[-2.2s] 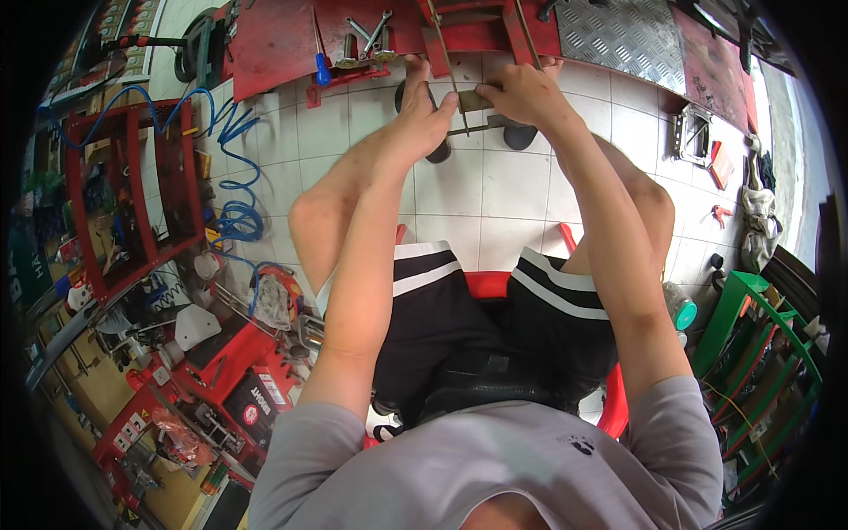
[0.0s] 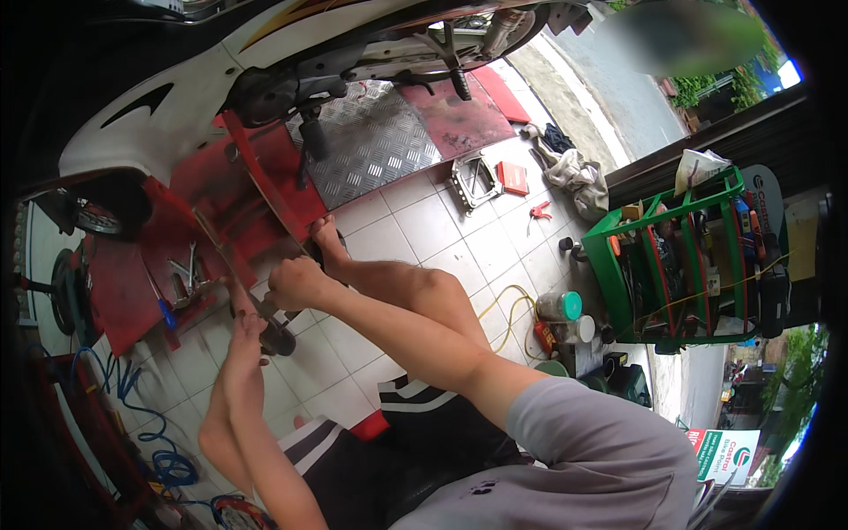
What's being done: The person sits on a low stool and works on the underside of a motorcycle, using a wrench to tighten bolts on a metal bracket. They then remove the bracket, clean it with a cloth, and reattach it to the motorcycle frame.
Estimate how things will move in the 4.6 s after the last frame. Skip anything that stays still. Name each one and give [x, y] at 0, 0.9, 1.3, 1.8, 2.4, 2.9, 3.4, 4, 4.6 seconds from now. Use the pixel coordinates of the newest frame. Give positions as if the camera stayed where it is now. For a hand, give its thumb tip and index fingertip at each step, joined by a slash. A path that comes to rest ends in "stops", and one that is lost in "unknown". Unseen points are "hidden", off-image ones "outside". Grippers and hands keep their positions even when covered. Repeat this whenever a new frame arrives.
brass-coloured metal bracket: [265, 289] [278, 301] [270, 292] [266, 293] [290, 261] [279, 260] stops
long steel bolt: hidden [288, 324] [282, 320] [285, 304] [268, 309] [264, 307] [259, 309] stops
left hand: [251, 319]/[257, 315] [269, 316]/[268, 312] [278, 341]/[272, 321] [274, 327]/[266, 309] [248, 305]/[258, 319] [210, 306]/[238, 309] [197, 322]/[232, 314] [216, 319]/[239, 313] [236, 322]/[235, 309]
right hand: [271, 298]/[282, 292] [278, 293]/[291, 288] [271, 281]/[282, 277] [286, 329]/[288, 328] [324, 244]/[297, 246] [308, 242]/[291, 240] [303, 242]/[288, 238] stops

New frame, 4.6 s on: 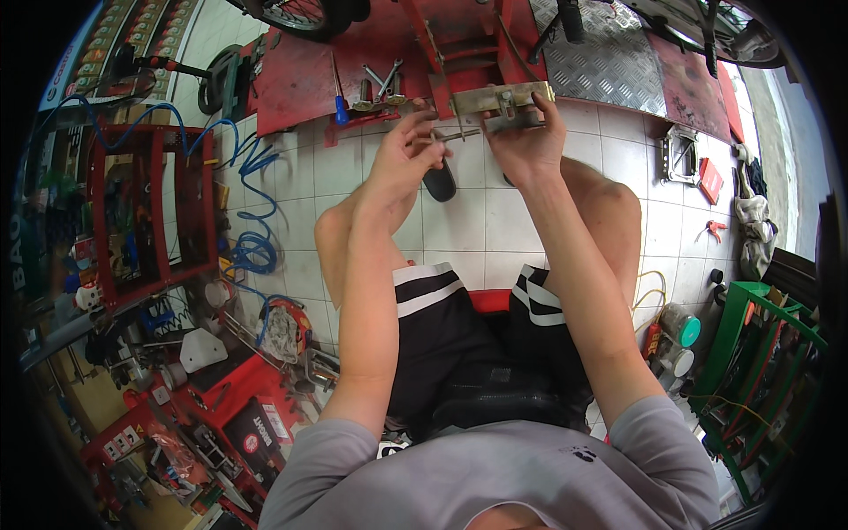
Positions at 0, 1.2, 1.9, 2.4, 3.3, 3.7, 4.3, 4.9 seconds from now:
left hand: [435, 130]/[435, 121] [450, 144]/[439, 110] [456, 139]/[444, 105] stops

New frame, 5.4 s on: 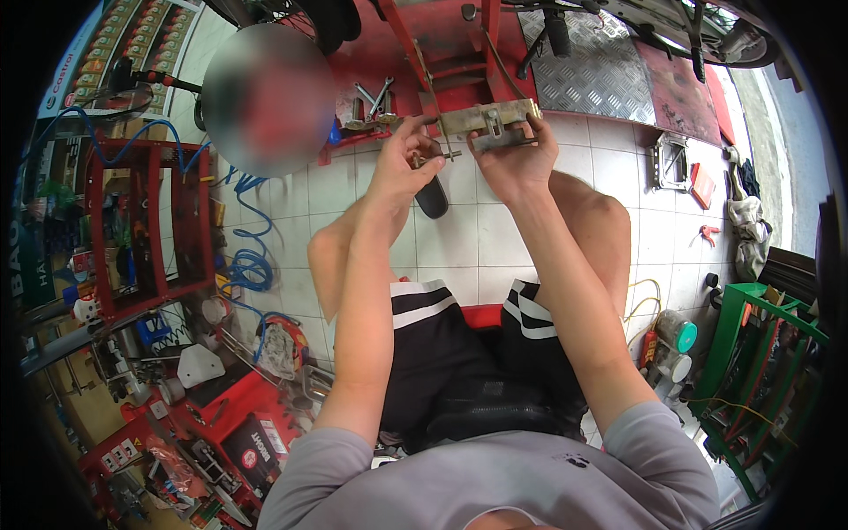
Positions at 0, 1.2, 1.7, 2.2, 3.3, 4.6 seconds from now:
brass-coloured metal bracket: [489, 119] [490, 119] [489, 120] [481, 122] [465, 116] [461, 116]
left hand: [443, 158]/[433, 123] [443, 168]/[424, 119] [439, 169]/[425, 121] [438, 170]/[423, 116] [409, 144]/[393, 105] [436, 145]/[421, 101]
right hand: [533, 115]/[508, 107] [537, 116]/[510, 104] [531, 116]/[509, 109] [518, 122]/[498, 110] [502, 106]/[472, 100] [504, 104]/[470, 101]

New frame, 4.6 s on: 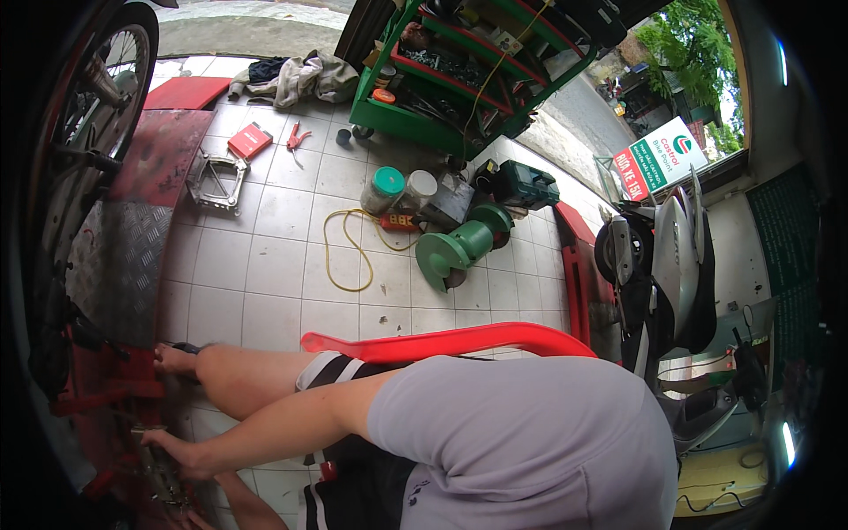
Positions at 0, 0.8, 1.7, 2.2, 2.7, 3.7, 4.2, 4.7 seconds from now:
brass-coloured metal bracket: [159, 470] [155, 451] stops
left hand: [185, 489]/[155, 489] [194, 497]/[176, 492] [201, 498]/[191, 496] [201, 500]/[186, 493] [200, 501]/[184, 495] [198, 500]/[192, 498] stops
right hand: [143, 435]/[146, 456] [143, 415]/[141, 429] stops

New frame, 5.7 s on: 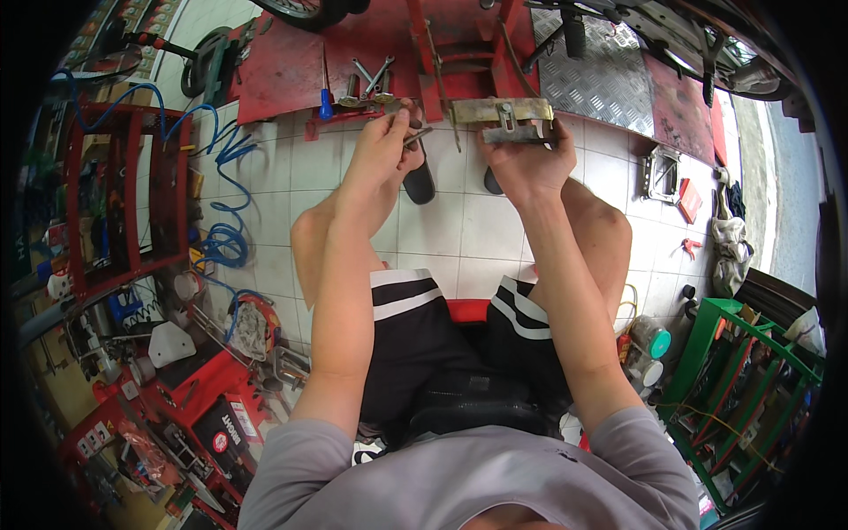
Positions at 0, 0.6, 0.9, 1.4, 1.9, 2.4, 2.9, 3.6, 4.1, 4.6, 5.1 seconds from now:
brass-coloured metal bracket: [502, 113] [488, 125] [482, 129] [489, 125] [491, 129] [478, 130] [458, 130] [463, 126] [488, 128] [489, 130] [482, 127]
long steel bolt: [416, 135] [410, 100] hidden hidden hidden hidden [565, 112] [563, 84] stops
brass flanged fitting: [383, 97] hidden hidden hidden [372, 101] [341, 69] [553, 108] [550, 88] stops
brass flanged fitting: [350, 98] [350, 98] [350, 98] [350, 98] [350, 98] [350, 98] hidden hidden hidden [344, 98] [476, 65]
left hand: [409, 116]/[422, 125] [422, 95]/[423, 86] [388, 68]/[389, 70] [366, 90]/[361, 94] [377, 89]/[366, 91] [356, 74]/[358, 62] [547, 109]/[546, 102] [546, 53]/[548, 48] [415, 51]/[418, 38] [341, 112]/[343, 98] [455, 52]/[463, 35]
right hand: [559, 118]/[535, 105] [534, 128]/[509, 115] [519, 133]/[493, 124] [526, 131]/[502, 123] [534, 136]/[503, 124] [508, 128]/[489, 125] [456, 126]/[457, 127] [487, 120]/[473, 117] [522, 133]/[504, 127] [528, 136]/[503, 128] [512, 127]/[492, 123]

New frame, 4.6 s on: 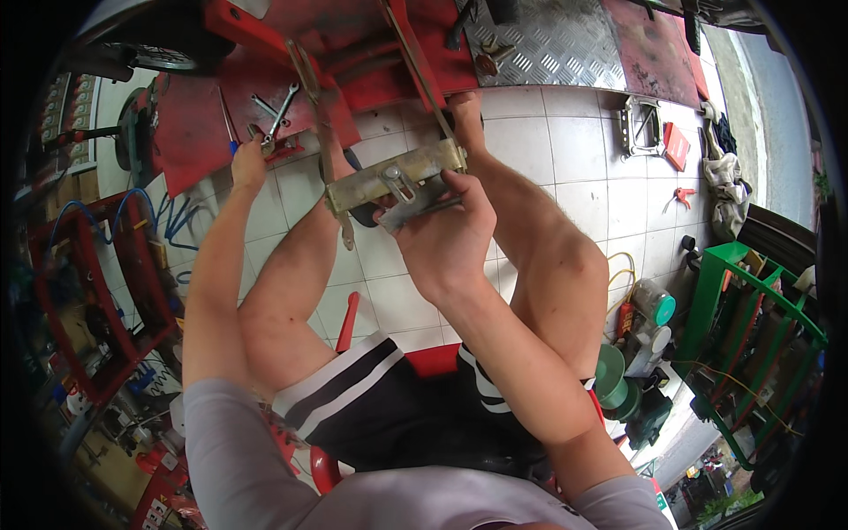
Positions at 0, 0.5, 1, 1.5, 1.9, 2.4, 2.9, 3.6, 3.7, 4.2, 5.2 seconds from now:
brass-coloured metal bracket: [395, 178] [386, 175] [377, 176] [369, 178] [409, 158] [434, 162] [428, 155] [347, 158] [342, 162] [348, 167] [350, 142]
long steel bolt: hidden hidden hidden hidden hidden [473, 175] [458, 181] [390, 179] [391, 177] [391, 201] [382, 168]
brass flanged fitting: [258, 140] [317, 119] [527, 72] stops
left hand: [261, 155]/[258, 138] [291, 114]/[302, 73] [530, 84]/[522, 67] [474, 26]/[474, 7] [362, 185]/[334, 144] [432, 202]/[412, 140] [406, 183]/[404, 128] [310, 179]/[303, 151] [303, 182]/[292, 160] [364, 203]/[369, 212] [361, 160]/[371, 162]
right hand: [449, 171]/[415, 165] [427, 162]/[400, 162] [380, 157]/[368, 166] [416, 150]/[396, 152] [494, 146]/[441, 135] [494, 161]/[455, 156] [476, 164]/[464, 158] [439, 159]/[420, 126] [437, 159]/[416, 128] [429, 154]/[420, 148] [396, 164]/[400, 126]

